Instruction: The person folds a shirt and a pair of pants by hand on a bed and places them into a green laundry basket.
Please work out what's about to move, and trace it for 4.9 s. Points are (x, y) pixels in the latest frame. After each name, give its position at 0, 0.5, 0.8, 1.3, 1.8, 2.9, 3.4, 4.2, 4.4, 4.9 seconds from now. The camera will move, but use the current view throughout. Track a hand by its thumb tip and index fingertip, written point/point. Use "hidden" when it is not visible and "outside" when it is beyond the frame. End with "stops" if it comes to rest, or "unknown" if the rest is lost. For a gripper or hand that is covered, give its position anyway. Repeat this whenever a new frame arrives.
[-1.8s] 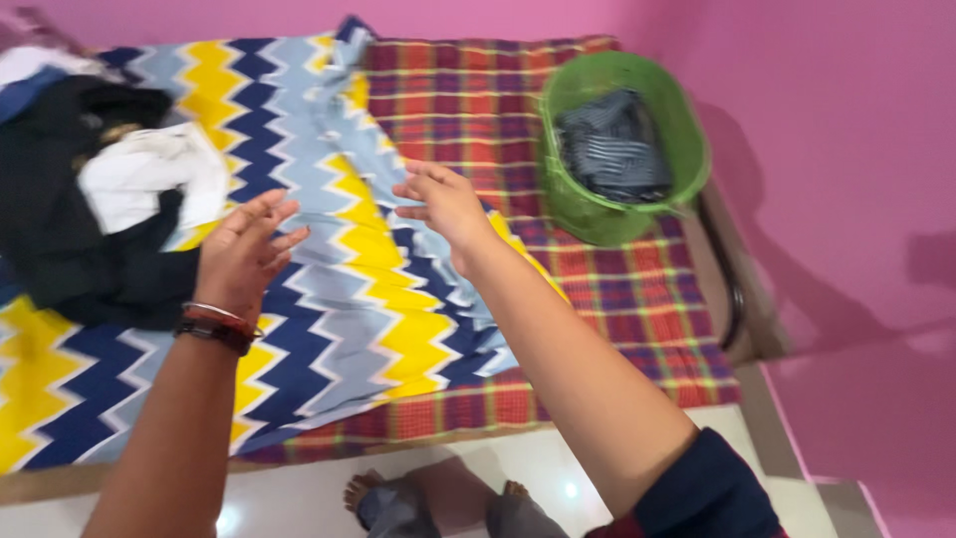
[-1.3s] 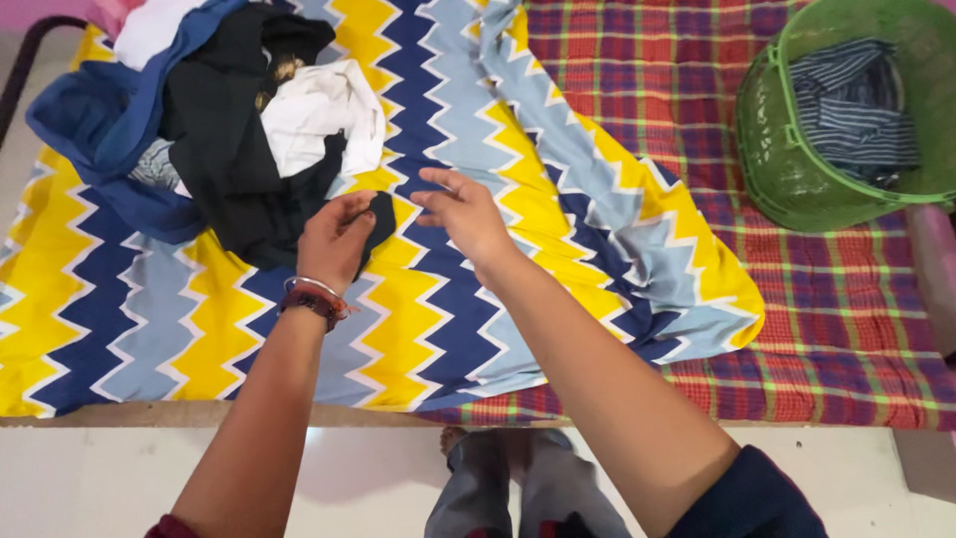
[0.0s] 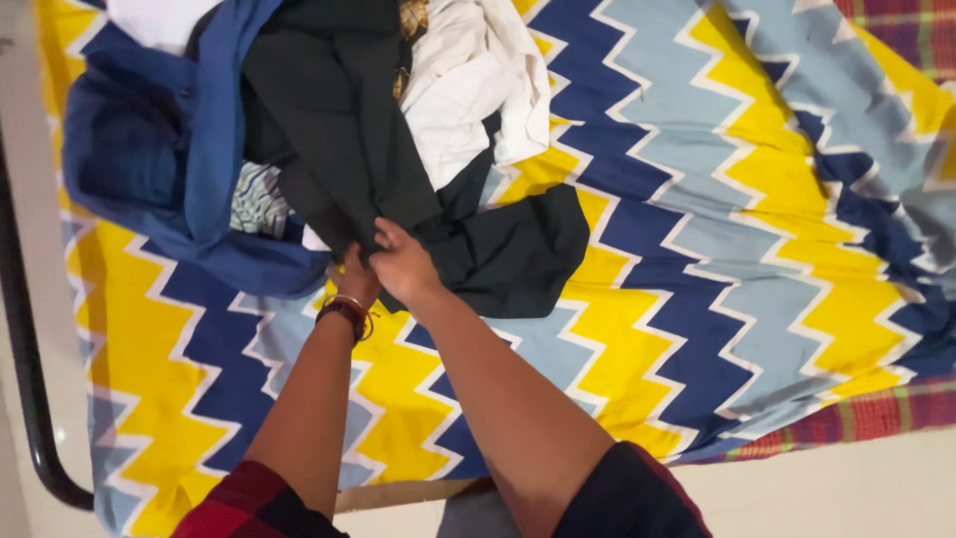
black pants: (341, 134) (334, 114) (312, 110) outside outside outside hidden hidden hidden hidden
left hand: (372, 258)/(352, 235) (366, 254)/(381, 249) (347, 292)/(368, 295) (358, 376)/(379, 345) (437, 319)/(486, 294) outside/(899, 512) outside/(796, 513) outside outside outside
right hand: (378, 260)/(379, 218) (372, 255)/(389, 224) (362, 262)/(361, 229) (449, 339)/(375, 335) outside outside outside outside outside outside

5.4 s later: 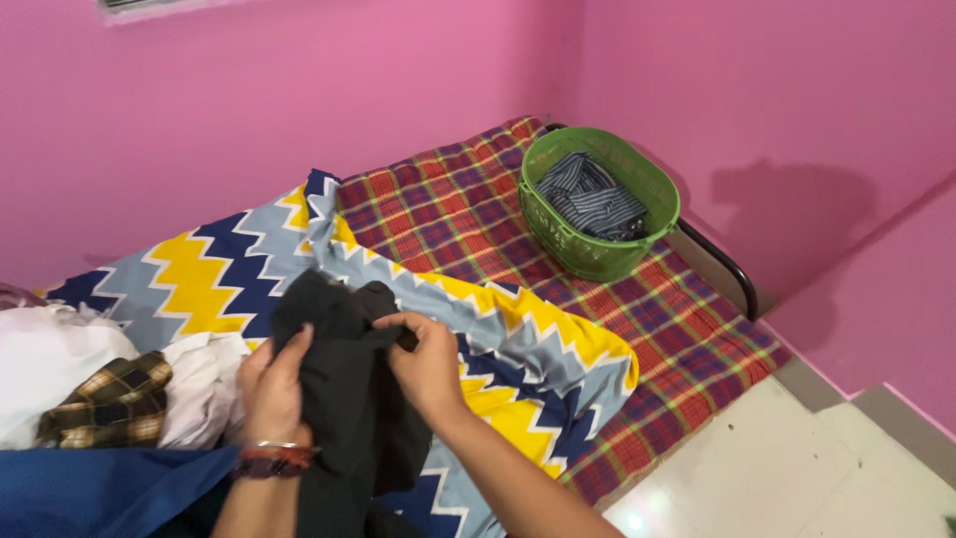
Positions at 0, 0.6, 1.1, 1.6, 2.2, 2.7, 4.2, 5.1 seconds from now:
black pants: (347, 403) (432, 373) (396, 387) (381, 394) (371, 393) (381, 447) (338, 394) (335, 378)
left hand: (306, 327)/(312, 318) (391, 330)/(395, 333) (365, 387)/(365, 376) (330, 318)/(312, 315) (311, 367)/(308, 342) (329, 355)/(322, 328) (289, 339)/(291, 296) (295, 346)/(284, 319)
right hand: (397, 350)/(379, 323) (387, 396)/(362, 387) (418, 303)/(415, 283) (381, 350)/(376, 312) (396, 355)/(395, 343) (371, 416)/(326, 406) (321, 352)/(319, 279) (308, 294)/(328, 245)

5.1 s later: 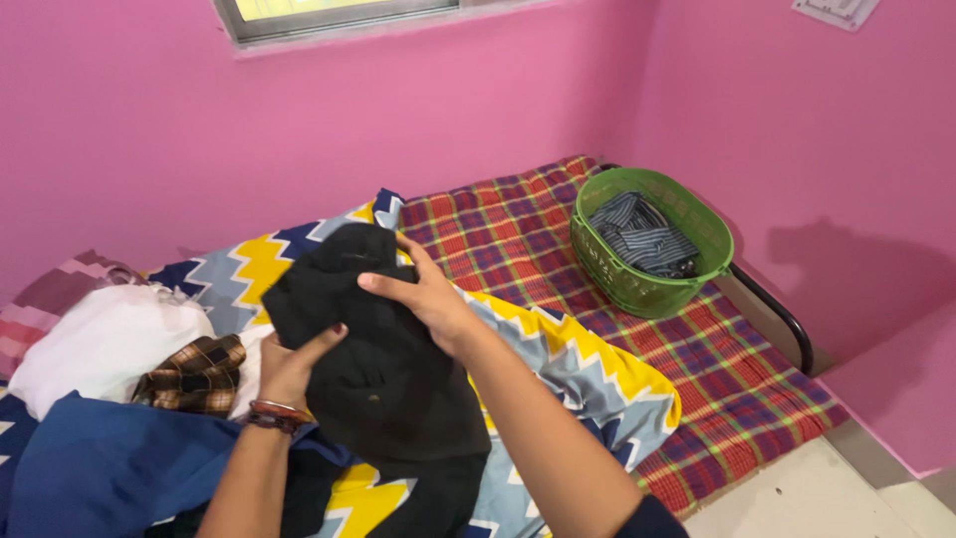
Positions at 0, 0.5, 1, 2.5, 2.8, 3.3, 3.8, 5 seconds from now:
black pants: (381, 366) (380, 351) (368, 372) (378, 360) (393, 365) (430, 377) (444, 383) (485, 390)
left hand: (346, 334)/(338, 309) (269, 312)/(320, 311) (259, 276)/(307, 279) (295, 308)/(307, 292) (312, 312)/(331, 291) (353, 308)/(325, 323) (334, 312)/(320, 284) (450, 337)/(438, 307)
right hand: (369, 283)/(386, 243) (393, 255)/(383, 261) (405, 274)/(397, 267) (464, 253)/(457, 260) (435, 300)/(444, 270) (500, 307)/(501, 299) (505, 304)/(529, 256) (480, 305)/(478, 308)

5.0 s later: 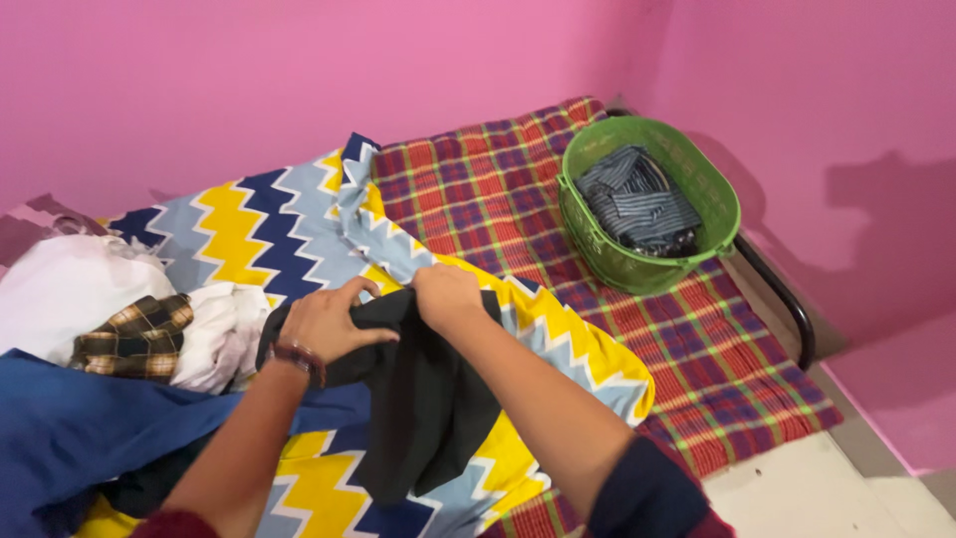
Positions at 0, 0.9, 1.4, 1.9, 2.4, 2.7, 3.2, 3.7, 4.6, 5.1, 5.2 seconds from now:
black pants: (418, 381) (418, 315) (422, 323) (437, 340) (429, 343) (429, 338) (437, 327) (430, 340) (419, 358) (448, 369) (448, 371)
left hand: (380, 324)/(371, 290) (376, 383)/(393, 350) (392, 385)/(394, 366) (437, 373)/(416, 352) (432, 380)/(410, 362) (429, 373)/(408, 354) (412, 336)/(385, 328) (431, 359)/(406, 336) (421, 399)/(420, 375) (419, 386)/(408, 369) (419, 384)/(411, 375)
right hand: (424, 288)/(424, 289) (456, 346)/(444, 354) (462, 359)/(456, 361) (454, 354)/(449, 329) (452, 359)/(444, 336) (450, 358)/(444, 334) (432, 311)/(435, 304) (435, 329)/(433, 318) (441, 409)/(432, 394) (459, 369)/(458, 346) (460, 364)/(458, 354)

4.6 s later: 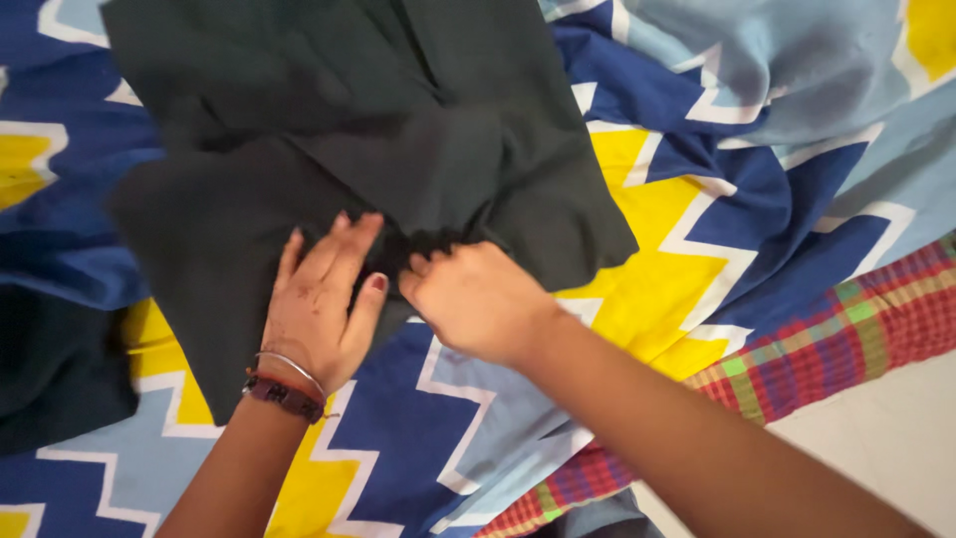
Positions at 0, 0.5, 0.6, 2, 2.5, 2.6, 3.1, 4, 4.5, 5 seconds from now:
black pants: (366, 172) (440, 212) (442, 213) (448, 242) (423, 236) (422, 229) (419, 239) (413, 89) (424, 107) (413, 140)
left hand: (378, 280)/(375, 218) (375, 245)/(341, 202) (375, 236)/(354, 213) (421, 314)/(375, 255) (436, 351)/(416, 290) (453, 389)/(435, 321) (466, 432)/(446, 329) (324, 64)/(320, 32) (350, 63)/(341, 25) (361, 71)/(336, 74)
right hand: (428, 299)/(407, 261) (462, 229)/(461, 156) (469, 205)/(465, 172) (484, 281)/(483, 256) (475, 335)/(460, 290) (472, 345)/(465, 303) (496, 380)/(460, 324) (421, 6)/outside (425, 23)/outside (415, 41)/(416, 11)

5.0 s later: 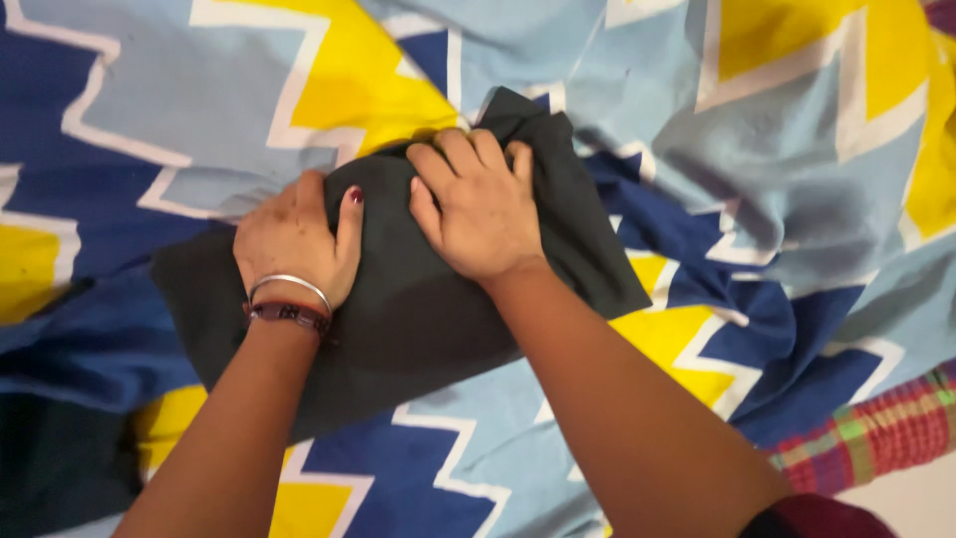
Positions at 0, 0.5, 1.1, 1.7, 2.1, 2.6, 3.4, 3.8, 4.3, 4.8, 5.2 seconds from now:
black pants: (403, 269) (443, 443) (429, 466) (433, 486) outside hidden hidden hidden hidden hidden outside
left hand: (351, 193)/(324, 187) (408, 353)/(377, 347) (394, 429)/(370, 371) (406, 471)/(355, 356) outside/(378, 532) unknown
right hand: (410, 184)/(412, 150) (448, 344)/(472, 327) (434, 444)/(433, 380) (436, 470)/(444, 357) outside unknown

